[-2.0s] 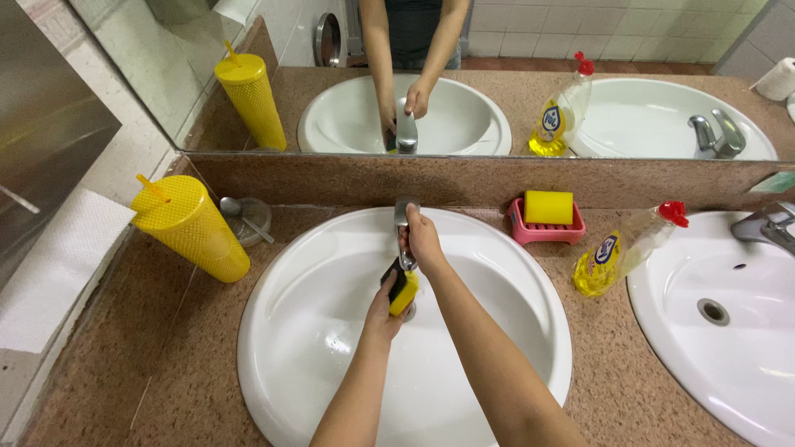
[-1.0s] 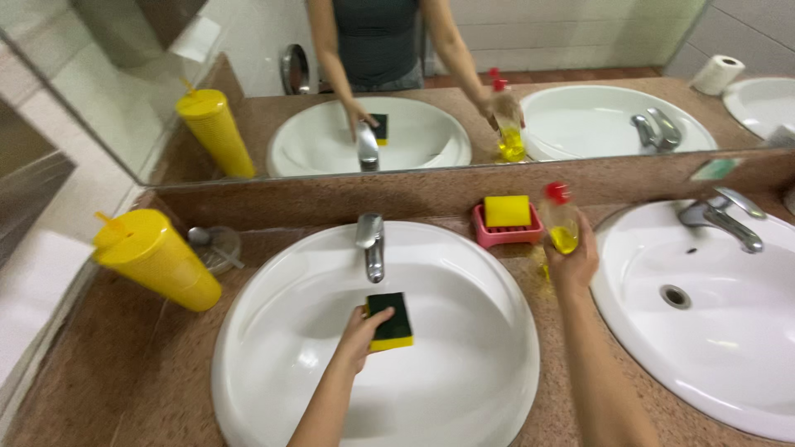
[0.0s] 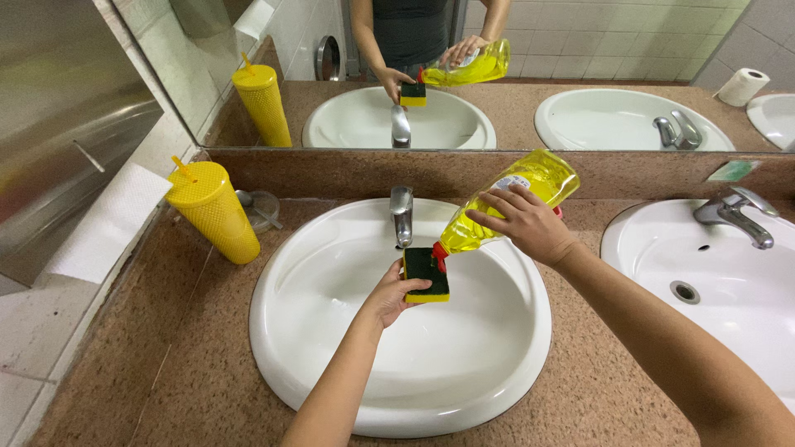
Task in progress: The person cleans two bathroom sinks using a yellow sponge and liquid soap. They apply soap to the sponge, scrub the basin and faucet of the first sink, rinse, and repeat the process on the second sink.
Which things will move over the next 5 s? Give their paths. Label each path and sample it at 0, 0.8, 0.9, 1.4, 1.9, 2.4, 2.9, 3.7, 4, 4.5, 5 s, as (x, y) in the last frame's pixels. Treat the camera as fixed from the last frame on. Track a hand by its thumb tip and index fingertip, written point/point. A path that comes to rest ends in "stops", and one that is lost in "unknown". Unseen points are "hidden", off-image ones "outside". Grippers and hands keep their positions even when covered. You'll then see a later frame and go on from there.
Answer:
yellow sponge with dark green scouring side: (426, 274) (482, 263) (477, 268) (445, 275) (416, 264) (424, 264) (429, 375) (476, 302) (345, 309) (456, 285) (313, 297)
yellow dish soap bottle with red cap: (509, 202) (631, 210) (630, 206) (619, 200) stops
chrome faucet lever: (401, 200) (401, 200) (401, 200) (401, 200) (417, 200) (424, 197) (419, 203) stops
left hand: (430, 284)/(413, 257) (485, 271)/(459, 236) (482, 277)/(455, 241) (438, 290)/(422, 259) (414, 185)/(418, 200) (427, 200)/(420, 210) (372, 300)/(370, 299) (335, 330)/(335, 331) (355, 320)/(353, 319) (369, 308)/(367, 308) (325, 300)/(325, 298)
right hand: (499, 228)/(467, 212) (608, 217)/(645, 199) (605, 212)/(647, 194) (469, 257)/(436, 262) (438, 251)/(406, 251) (435, 243)/(416, 250) (442, 380)/(434, 351) (480, 310)/(477, 295) (353, 325)/(350, 317) (457, 286)/(457, 278) (322, 315)/(316, 311)

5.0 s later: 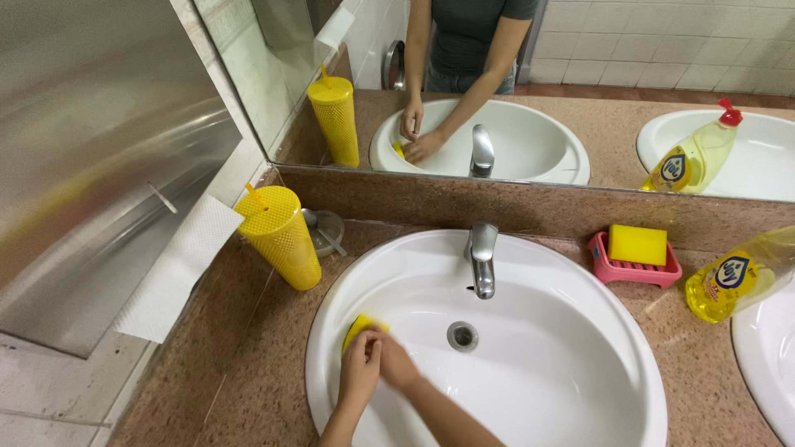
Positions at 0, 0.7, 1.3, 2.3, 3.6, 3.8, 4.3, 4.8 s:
yellow sponge with dark green scouring side: (364, 330) (417, 266) (405, 248) (399, 436) (390, 351) (350, 399) (437, 250) (576, 287)
left hand: (378, 341)/(378, 338) (382, 347)/(380, 339) (332, 340)/(336, 338) (397, 353)/(396, 352) (372, 364)/(370, 361) (318, 365)/(325, 361) (319, 362)/(328, 360) (458, 292)/(456, 292)
right hand: (372, 351)/(366, 345) (421, 282)/(419, 273) (398, 264)/(400, 254) (409, 444)/(407, 423) (389, 364)/(385, 350) (353, 415)/(353, 397) (421, 260)/(433, 248) (559, 296)/(565, 291)

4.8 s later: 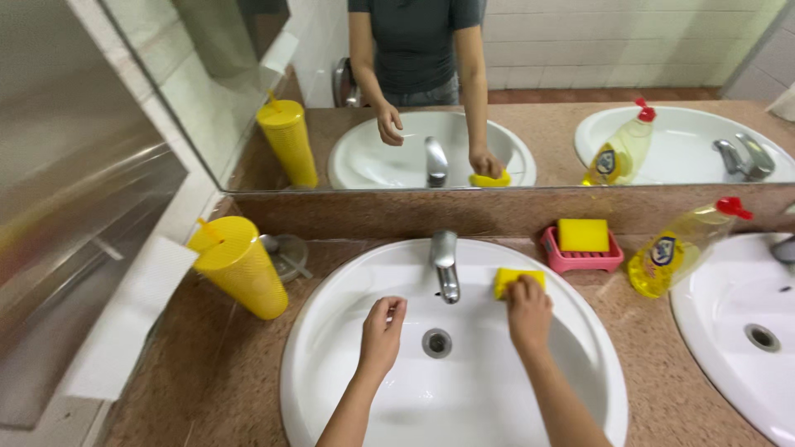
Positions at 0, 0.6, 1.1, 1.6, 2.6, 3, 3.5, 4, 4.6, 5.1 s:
yellow sponge with dark green scouring side: (519, 283) (548, 302) (517, 283) (541, 407) (478, 380) (329, 432) outside (444, 274) (438, 284) (436, 221)
left hand: (405, 304)/(405, 304) (427, 258)/(427, 261) (411, 287)/(414, 290) (373, 356)/(376, 359) (304, 398)/(308, 394) (300, 384)/(303, 380) (401, 308)/(408, 311) (429, 255)/(424, 254) (414, 260)/(415, 262) (417, 269)/(420, 274)
right hand: (505, 293)/(510, 287) (533, 313)/(543, 300) (512, 301)/(517, 285) outside/(536, 443) (469, 386)/(472, 378) (320, 441)/(324, 422) outside/(379, 438) (444, 281)/(446, 263) (432, 287)/(442, 270) (437, 224)/(442, 211)

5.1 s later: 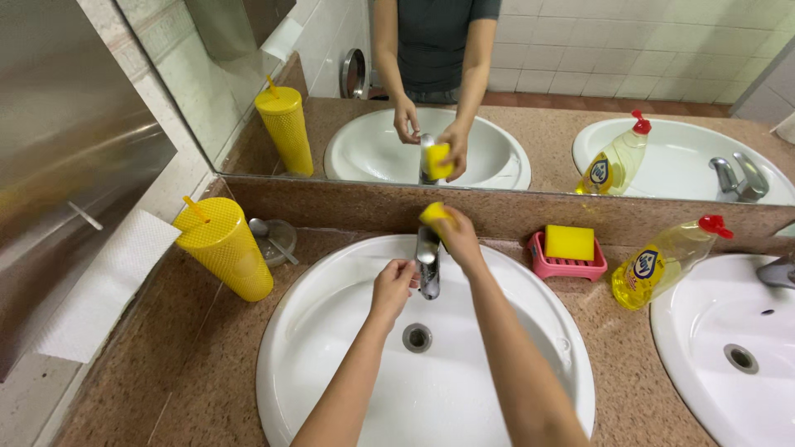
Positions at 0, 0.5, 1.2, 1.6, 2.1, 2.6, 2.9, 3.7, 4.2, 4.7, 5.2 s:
yellow sponge with dark green scouring side: (436, 216) (428, 222) (466, 255) (461, 273) (289, 316) outside (558, 383) (756, 364) outside outside (774, 349)
yellow dish soap bottle with red cap: (663, 263) (663, 263) (663, 263) (663, 263) (663, 263) (663, 263) (663, 263) (791, 291) outside outside (649, 266)
left hand: (413, 263)/(416, 268) (393, 285)/(403, 287) (357, 324)/(363, 328) (316, 351)/(321, 349) (234, 354)/(255, 351) (423, 339)/(427, 343) (560, 342)/(543, 317) (706, 299)/(736, 287) outside (756, 291)/(775, 277) (636, 261)/(602, 248)
right hand: (436, 220)/(442, 207) (421, 231)/(427, 216) (460, 262)/(469, 250) (452, 284)/(463, 266) (283, 335)/(289, 308) outside (552, 406)/(557, 369) (785, 361)/(740, 352) outside/(786, 353) outside outside/(763, 338)

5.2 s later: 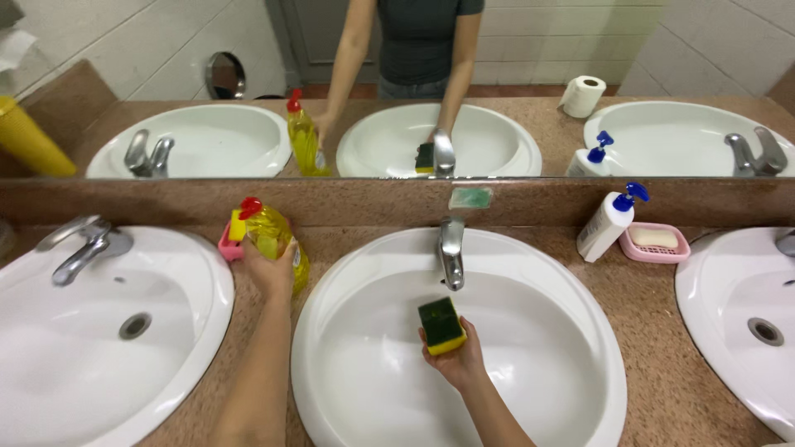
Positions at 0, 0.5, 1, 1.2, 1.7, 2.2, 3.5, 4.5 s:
yellow sponge with dark green scouring side: (442, 325) (460, 319) (463, 320) (517, 327) (431, 393) (434, 397) (397, 242) (573, 319)
left hand: (296, 242)/(250, 229) (438, 240)/(445, 251) (456, 244)/(455, 255) (435, 254)/(433, 259) (342, 318)/(348, 322) (338, 341)/(344, 341) (253, 384)/(258, 373) (385, 351)/(388, 333)
right hand: (461, 318)/(438, 316) (479, 313)/(455, 308) (484, 317)/(467, 314) (500, 332)/(511, 315) (435, 407)/(431, 382) (458, 417)/(445, 383) (381, 255)/(392, 232) (572, 340)/(577, 310)

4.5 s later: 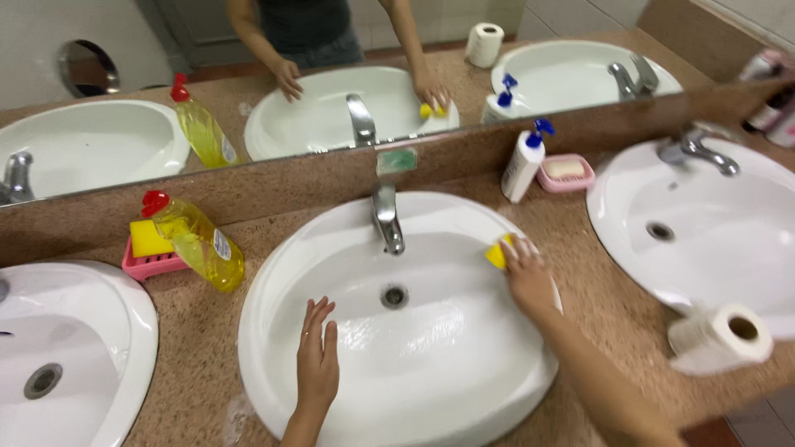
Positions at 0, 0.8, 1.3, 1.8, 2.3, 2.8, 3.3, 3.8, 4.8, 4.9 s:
yellow sponge with dark green scouring side: (503, 251) (411, 204) (456, 218) (416, 229) (457, 258) (409, 255) (357, 256) (344, 219) (377, 426) (454, 407)
left hand: (332, 321)/(333, 304) (373, 205)/(372, 206) (386, 208)/(386, 208) (378, 222)/(382, 226) (348, 286)/(345, 274) (347, 292)/(343, 282) (335, 290)/(332, 281) (297, 290)/(295, 279) (317, 352)/(313, 339) (343, 373)/(336, 360)
right hand: (505, 269)/(505, 241) (407, 210)/(408, 201) (454, 231)/(457, 209) (419, 249)/(415, 225) (464, 269)/(455, 260) (396, 261)/(395, 260) (365, 256)/(364, 249) (354, 233)/(354, 229) outside/(377, 417) (456, 423)/(449, 410)

